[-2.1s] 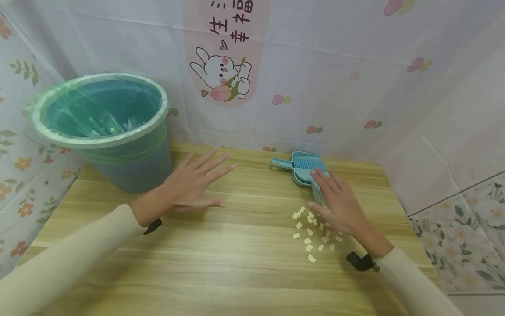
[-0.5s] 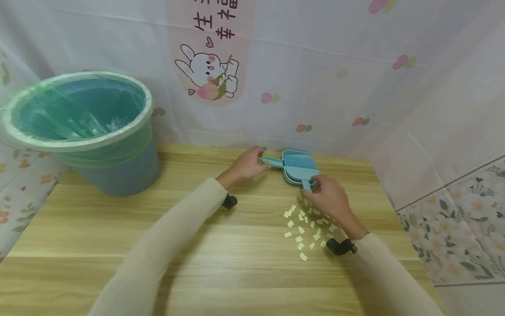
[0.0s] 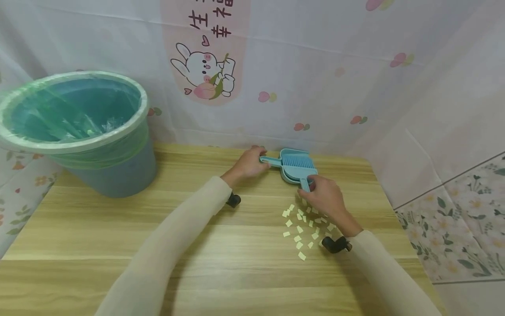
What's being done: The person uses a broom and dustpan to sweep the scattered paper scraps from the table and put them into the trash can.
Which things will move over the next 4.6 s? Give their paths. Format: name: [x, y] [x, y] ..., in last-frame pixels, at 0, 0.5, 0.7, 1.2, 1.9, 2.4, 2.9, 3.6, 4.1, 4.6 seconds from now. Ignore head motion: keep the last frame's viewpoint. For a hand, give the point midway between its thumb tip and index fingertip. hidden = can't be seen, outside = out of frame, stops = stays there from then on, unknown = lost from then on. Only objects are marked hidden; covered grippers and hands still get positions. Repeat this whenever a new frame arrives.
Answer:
light blue dustpan: [293, 166] [292, 165] [293, 166] [293, 166] [290, 166] [287, 169] [281, 173] [261, 185] [247, 200] [240, 215]
small blue hand broom: [301, 172] [300, 172] [301, 173] [300, 172] [299, 172] [295, 175] [288, 180] [269, 194] [255, 210] [248, 224]
left hand: [271, 158] [275, 160] [277, 160] [277, 163] [273, 164] [270, 167] [261, 170] [238, 183] [221, 199] [213, 213]
right hand: [307, 185] [308, 185] [308, 184] [307, 186] [306, 185] [303, 189] [295, 196] [275, 212] [260, 230] [249, 245]

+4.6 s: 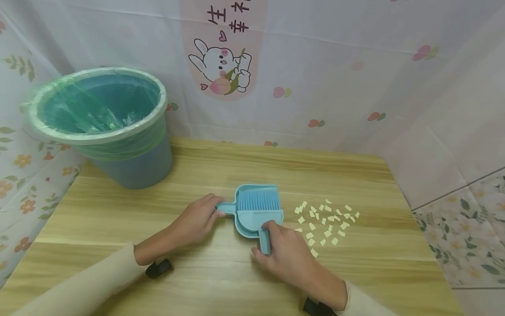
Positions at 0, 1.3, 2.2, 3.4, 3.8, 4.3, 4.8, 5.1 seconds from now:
light blue dustpan: [253, 210] [248, 219] stops
small blue hand broom: [261, 219] [255, 228] [254, 228] [255, 228] [254, 227] [254, 214] [276, 205] [287, 208]
left hand: [227, 208] [223, 217] [224, 216] [229, 220] [228, 221] stops
right hand: [262, 240] [255, 249] [264, 246] [256, 254] [258, 250] [266, 230] [290, 209] [298, 206]

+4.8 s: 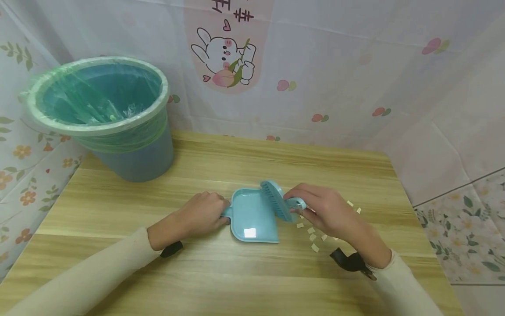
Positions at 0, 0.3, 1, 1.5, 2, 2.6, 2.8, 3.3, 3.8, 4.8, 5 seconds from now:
small blue hand broom: [279, 201] [291, 204] [295, 208] [297, 208] [298, 208] [297, 208] [297, 207] [317, 200] [336, 207] [312, 206] [313, 203]
right hand: [293, 205] [302, 202] [303, 203] [305, 204] [306, 204] [304, 203] [305, 203] [325, 197] [341, 199] [318, 199] [321, 194]

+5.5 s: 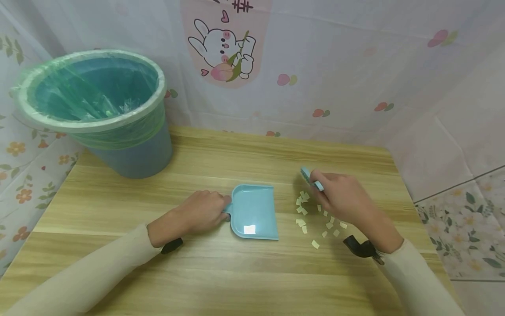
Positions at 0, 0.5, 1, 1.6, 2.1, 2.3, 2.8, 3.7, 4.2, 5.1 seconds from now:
small blue hand broom: [312, 182] [298, 194] [316, 198] [315, 213] [311, 203] [313, 197] [310, 188] [318, 203] [310, 206] [305, 205]
right hand: [317, 187] [311, 204] [321, 196] [323, 201] [321, 190] [324, 186] [318, 193] [323, 196] [313, 195] [304, 197]

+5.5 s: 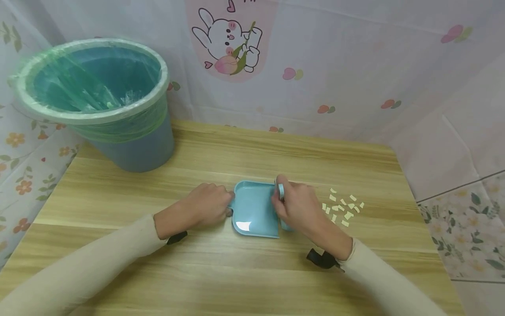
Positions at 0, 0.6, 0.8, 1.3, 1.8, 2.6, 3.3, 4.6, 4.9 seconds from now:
small blue hand broom: [282, 202] [296, 197] [292, 203] [271, 197] [294, 200] [259, 200] [295, 199] [305, 206] [306, 206]
bunch of pale yellow paper scraps: [275, 211] [245, 212] [245, 212] [245, 212] [243, 214] [243, 213] [243, 214] [242, 213] [242, 210]
right hand: [282, 193] [301, 189] [294, 195] [277, 188] [297, 189] [261, 189] [306, 190] [317, 195] [317, 195]

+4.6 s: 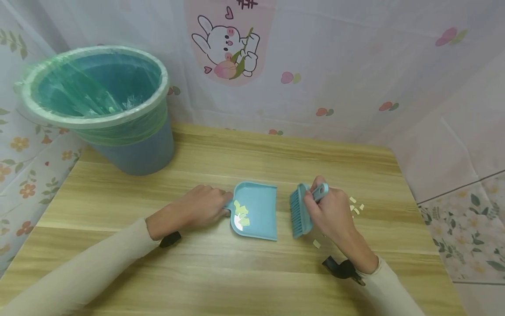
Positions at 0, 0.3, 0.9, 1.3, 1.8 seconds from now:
light blue dustpan: [251, 210] [249, 206] [248, 193] [244, 175] [223, 135]
bunch of pale yellow paper scraps: [241, 215] [241, 212] [238, 197] [233, 182] [211, 146]
left hand: [230, 208] [228, 206] [223, 195] [216, 180] [190, 144]

